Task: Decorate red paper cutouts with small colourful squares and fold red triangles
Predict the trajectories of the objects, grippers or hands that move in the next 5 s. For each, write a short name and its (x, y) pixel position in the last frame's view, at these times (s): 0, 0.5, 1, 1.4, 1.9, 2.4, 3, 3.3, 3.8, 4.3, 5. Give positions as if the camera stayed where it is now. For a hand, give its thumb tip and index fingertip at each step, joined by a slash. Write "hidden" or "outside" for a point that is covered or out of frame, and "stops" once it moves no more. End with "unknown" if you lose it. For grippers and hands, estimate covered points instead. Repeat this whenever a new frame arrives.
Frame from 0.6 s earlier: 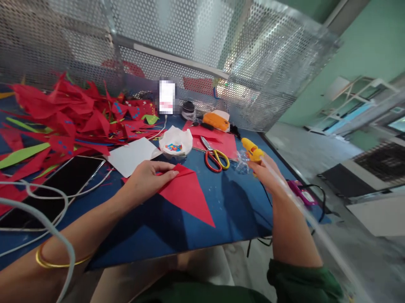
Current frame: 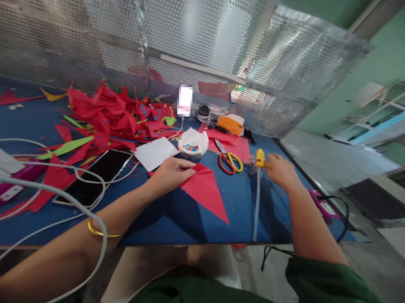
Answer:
folded red paper triangle: (201, 187) (201, 189) (203, 190) (203, 192) (202, 191) (200, 190) (201, 190) (201, 191) (198, 192) (193, 195) (191, 196)
left hand: (195, 171)/(201, 173) (195, 173)/(205, 174) (200, 171)/(196, 179) (200, 170)/(195, 178) (199, 171)/(195, 179) (197, 170)/(194, 177) (198, 172)/(195, 179) (199, 173)/(195, 181) (191, 172)/(199, 173) (190, 173)/(194, 178) (172, 183)/(170, 186)
right hand: (265, 165)/(261, 158) (207, 168)/(206, 173) (211, 169)/(205, 170) (200, 177)/(202, 171) (199, 179)/(202, 172) (200, 177)/(202, 171) (201, 178)/(203, 171) (199, 180)/(203, 175) (202, 174)/(202, 173) (205, 175)/(201, 171) (215, 208)/(213, 195)

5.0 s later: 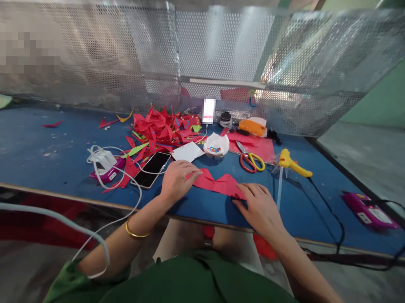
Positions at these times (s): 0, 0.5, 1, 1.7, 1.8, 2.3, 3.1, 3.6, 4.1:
left hand: (201, 172)/(199, 175) (209, 192)/(209, 187) (212, 189)/(211, 192) (213, 188)/(212, 191) (213, 188)/(212, 190) (214, 188)/(211, 189) (221, 198)/(221, 190) (224, 206)/(223, 189) (226, 208)/(224, 190)
right hand: (236, 196)/(234, 186) (221, 190)/(217, 189) (222, 191)/(218, 191) (218, 190)/(216, 190) (220, 189)/(218, 190) (221, 188)/(222, 190) (226, 187)/(227, 191) (231, 186)/(234, 191) (239, 189)/(241, 192)

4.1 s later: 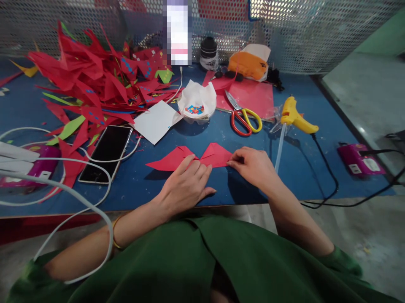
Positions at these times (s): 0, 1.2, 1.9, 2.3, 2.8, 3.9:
left hand: (215, 189)/(212, 168) (214, 186)/(211, 166) (209, 184)/(211, 166) (214, 186)/(212, 166) (191, 166)/(190, 169) (181, 172)/(180, 171)
right hand: (229, 161)/(231, 164) (247, 159)/(249, 160) (210, 184)/(215, 165) (233, 172)/(241, 155) (207, 181)/(201, 167) (194, 191)/(192, 170)

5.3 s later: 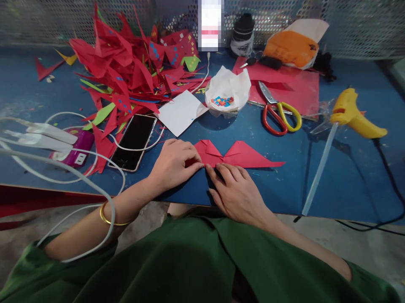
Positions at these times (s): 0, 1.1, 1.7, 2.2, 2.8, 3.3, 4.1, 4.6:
left hand: (203, 163)/(198, 165) (210, 197)/(208, 171) (200, 196)/(202, 170) (175, 170)/(179, 162) (181, 160)/(177, 164) (179, 161)/(176, 164) (199, 188)/(205, 171) (197, 188)/(204, 170)

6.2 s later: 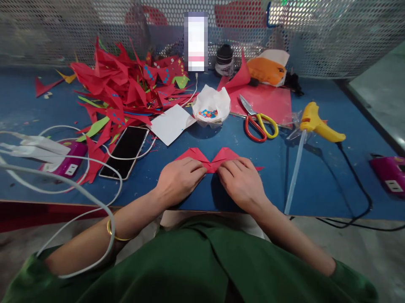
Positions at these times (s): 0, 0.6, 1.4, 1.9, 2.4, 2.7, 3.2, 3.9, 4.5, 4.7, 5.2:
left hand: (205, 173)/(205, 172) (207, 172)/(206, 173) (207, 166)/(205, 168) (215, 184)/(214, 170) (221, 190)/(220, 170) (220, 190)/(219, 170) (225, 196)/(224, 169) (224, 195)/(224, 169) (225, 190)/(221, 169) stops
right hand: (220, 171)/(219, 172) (220, 170)/(217, 173) (219, 165)/(219, 168) (223, 165)/(224, 169) (229, 165)/(229, 168) (240, 165)/(241, 169) (245, 165)/(246, 168) (276, 159)/(269, 159) (221, 196)/(220, 170) (219, 195)/(222, 170) (237, 187)/(247, 164)

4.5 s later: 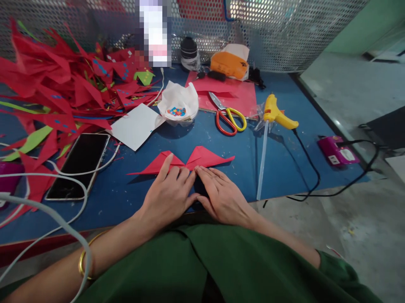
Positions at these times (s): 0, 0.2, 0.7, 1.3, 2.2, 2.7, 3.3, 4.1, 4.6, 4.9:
left hand: (201, 190)/(196, 170) (199, 190)/(197, 168) (200, 191)/(198, 167) (179, 181)/(181, 170) (166, 173)/(164, 178) (167, 171)/(163, 177) (160, 174)/(155, 178) (140, 176)/(138, 181) (173, 208)/(170, 181) (155, 206)/(150, 181)
right hand: (197, 197)/(194, 171) (196, 196)/(196, 170) (212, 185)/(220, 161) (189, 190)/(185, 166) (180, 195)/(177, 175) (175, 199)/(173, 176) (172, 201)/(167, 176) stops

